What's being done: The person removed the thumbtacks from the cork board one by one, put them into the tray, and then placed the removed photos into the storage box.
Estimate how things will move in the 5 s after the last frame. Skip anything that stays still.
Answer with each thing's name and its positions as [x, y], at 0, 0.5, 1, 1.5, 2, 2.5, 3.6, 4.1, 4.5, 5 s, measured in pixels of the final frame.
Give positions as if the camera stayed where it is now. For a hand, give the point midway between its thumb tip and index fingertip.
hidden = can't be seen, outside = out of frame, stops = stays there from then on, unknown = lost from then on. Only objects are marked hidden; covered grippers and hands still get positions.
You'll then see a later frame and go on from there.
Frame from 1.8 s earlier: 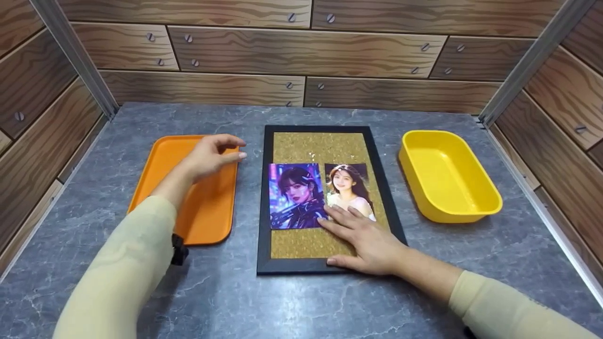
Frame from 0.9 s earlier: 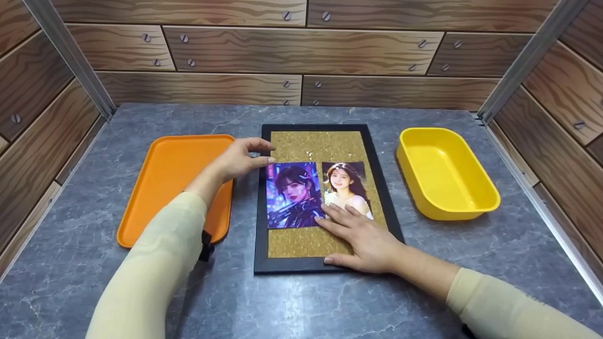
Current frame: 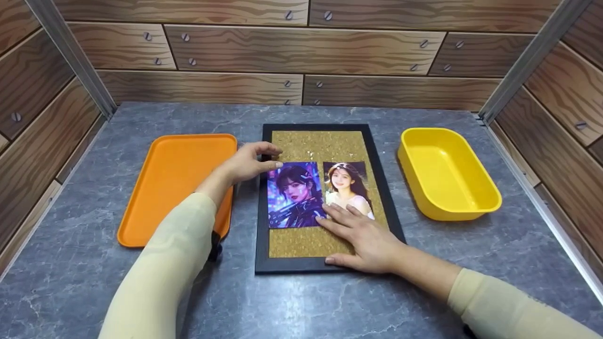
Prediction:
left hand: [292, 163] [293, 166] [294, 167] [292, 166] [291, 166] [292, 164] [291, 160] [290, 171] [288, 177] [287, 181]

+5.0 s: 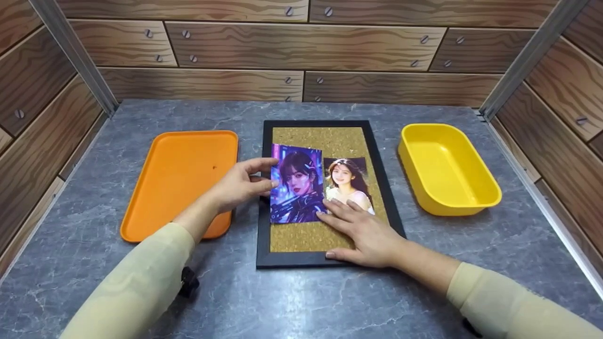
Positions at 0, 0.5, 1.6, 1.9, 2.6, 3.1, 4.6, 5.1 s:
purple neon portrait photo: [298, 185] [297, 184] [297, 184] [297, 184] [295, 179] [293, 178] [288, 172] [290, 170]
left hand: [288, 177] [289, 178] [288, 179] [287, 178] [284, 175] [283, 173] [278, 167] [280, 165]

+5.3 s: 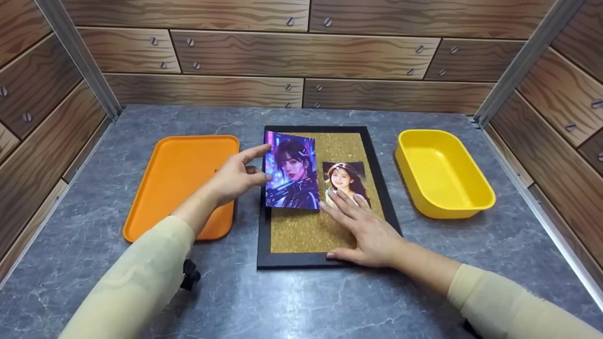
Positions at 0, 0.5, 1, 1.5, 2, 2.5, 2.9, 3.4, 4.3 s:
purple neon portrait photo: [291, 171] [296, 169] [302, 166] [308, 164] [315, 164] [326, 160] [340, 158] [361, 153] [382, 147]
left hand: [282, 166] [286, 164] [291, 162] [297, 161] [304, 161] [314, 157] [326, 155] [344, 150] [364, 147]
right hand: [333, 231] [352, 212] [388, 189] [439, 174] [469, 176] [474, 187] [474, 188] stops

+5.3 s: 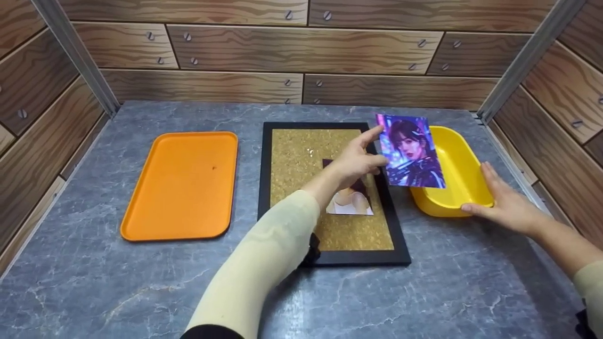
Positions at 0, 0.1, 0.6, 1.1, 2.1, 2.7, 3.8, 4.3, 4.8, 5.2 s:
purple neon portrait photo: [410, 152] [412, 153] [421, 157] [423, 160] [432, 167] [433, 170] [438, 174] stops
left hand: [392, 150] [395, 150] [405, 154] [408, 156] [417, 162] [425, 166] [433, 172] [435, 173] stops

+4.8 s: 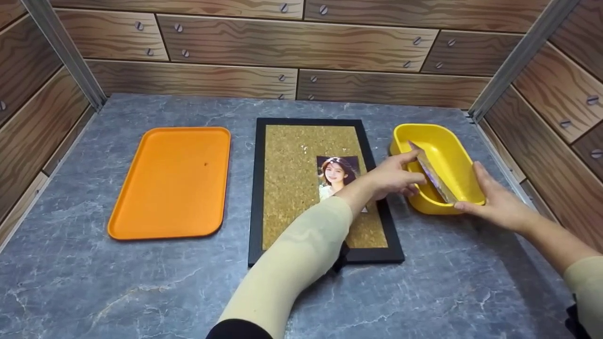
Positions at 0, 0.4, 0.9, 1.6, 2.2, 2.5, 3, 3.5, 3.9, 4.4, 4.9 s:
left hand: [430, 170] [433, 170] [430, 167] [431, 165] [412, 143] [385, 132] [347, 130] [322, 129] [318, 130] [321, 132] [326, 135]

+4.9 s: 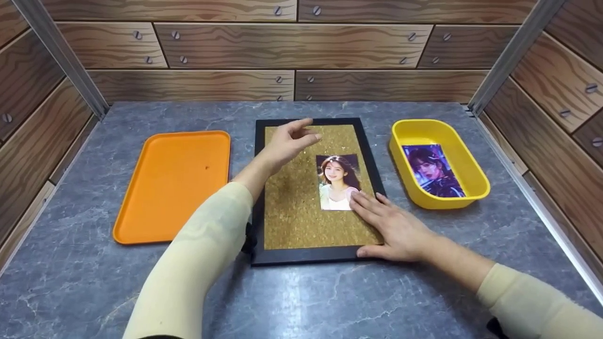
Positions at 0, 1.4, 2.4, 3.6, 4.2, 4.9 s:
left hand: [324, 135] [343, 149] [341, 161] [341, 167] stops

